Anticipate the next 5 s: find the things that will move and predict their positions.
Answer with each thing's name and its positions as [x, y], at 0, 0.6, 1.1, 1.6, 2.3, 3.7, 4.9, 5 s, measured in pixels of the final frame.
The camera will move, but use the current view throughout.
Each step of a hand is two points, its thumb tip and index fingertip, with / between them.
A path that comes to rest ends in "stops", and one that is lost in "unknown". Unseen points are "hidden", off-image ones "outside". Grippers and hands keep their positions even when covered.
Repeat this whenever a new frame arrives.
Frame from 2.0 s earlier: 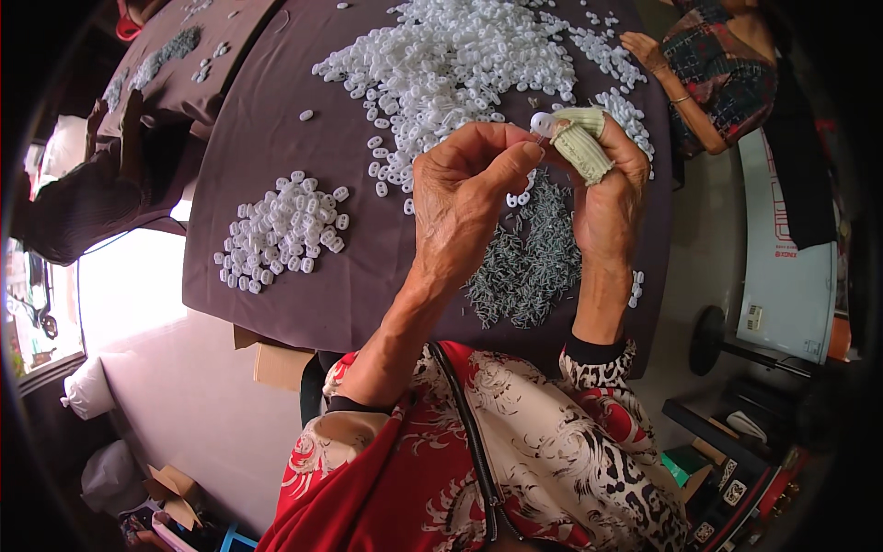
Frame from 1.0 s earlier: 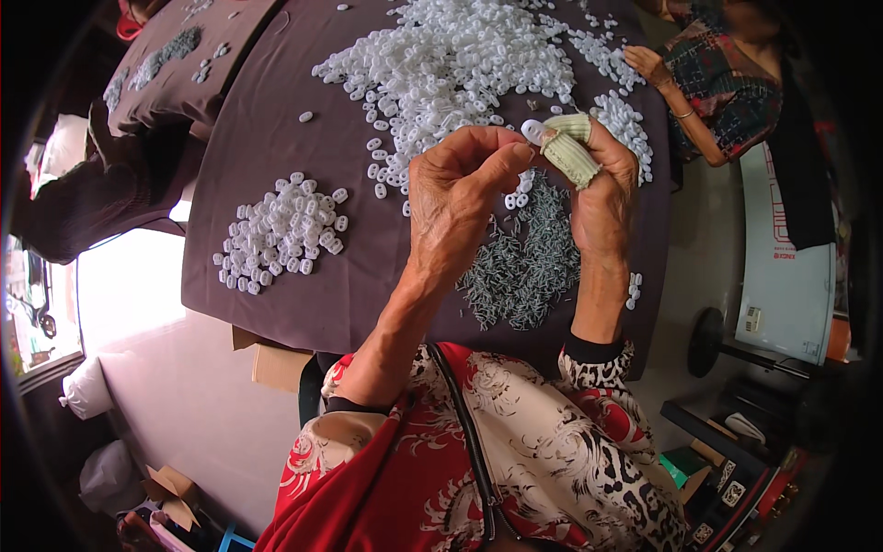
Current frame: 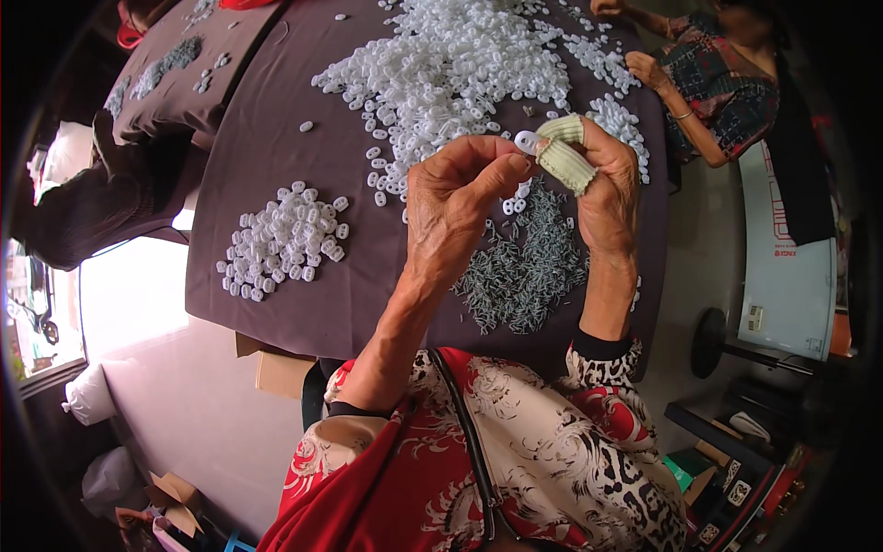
white oval plastic piece: [526, 141] [522, 142] [522, 148] [521, 153] [519, 153] [524, 164] hidden hidden
left hand: [521, 161]/[519, 159] [518, 158]/[514, 151] [516, 165]/[510, 149] [519, 165]/[516, 156] [487, 137]/[507, 150] [507, 154]/[515, 161] [510, 163]/[522, 163] [510, 164]/[521, 163]
right hand: [542, 148]/[534, 142] [540, 148]/[532, 144] [541, 156]/[533, 152] [542, 165]/[533, 155] [523, 175]/[528, 134] [518, 183]/[526, 144] [541, 183]/[540, 157] [538, 184]/[541, 159]

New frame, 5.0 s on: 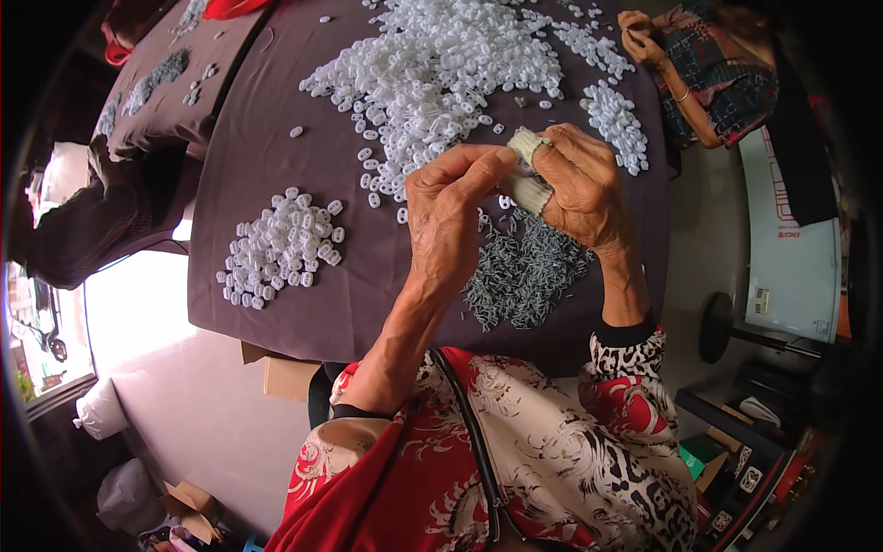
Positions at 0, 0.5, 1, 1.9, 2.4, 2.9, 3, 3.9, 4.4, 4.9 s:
white oval plastic piece: hidden [519, 159] [511, 150] [509, 151] [498, 155] [483, 166] [480, 167] hidden hidden hidden
left hand: [500, 157]/[512, 156] [495, 148]/[507, 153] [496, 149]/[510, 152] [509, 164]/[512, 149] [495, 169]/[499, 155] [474, 173]/[479, 168] [472, 172]/[478, 168] [301, 230]/[293, 220] [439, 234]/[447, 216] [435, 237]/[440, 228]
right hand: [531, 177]/[532, 151] [524, 167]/[522, 139] [542, 157]/[528, 138] [527, 153]/[523, 151] [516, 159]/[510, 155] [502, 164]/[492, 164] [499, 164]/[490, 164] [499, 205]/[502, 199] [492, 218]/[484, 205] [493, 224]/[490, 217]

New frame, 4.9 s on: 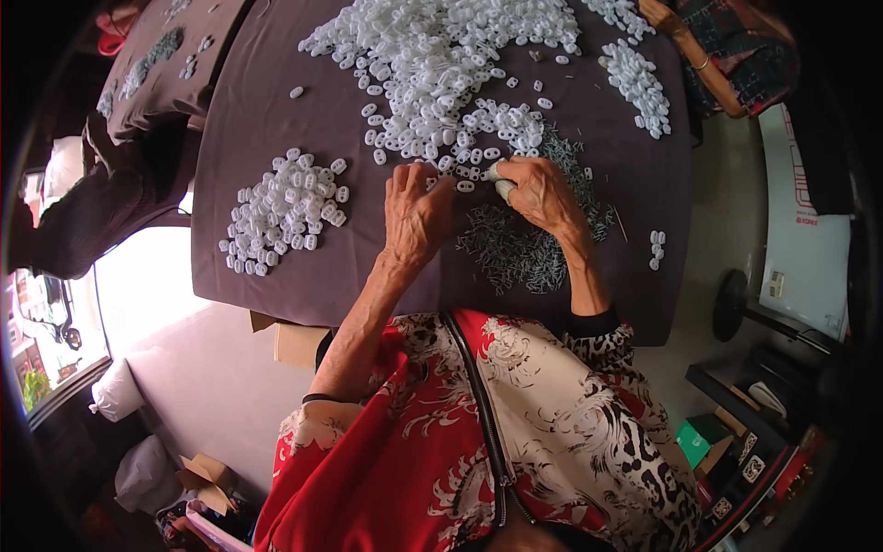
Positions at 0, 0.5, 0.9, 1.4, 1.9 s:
right hand: [506, 183]/[504, 175] [489, 184]/[481, 172] [480, 184]/[472, 173] stops

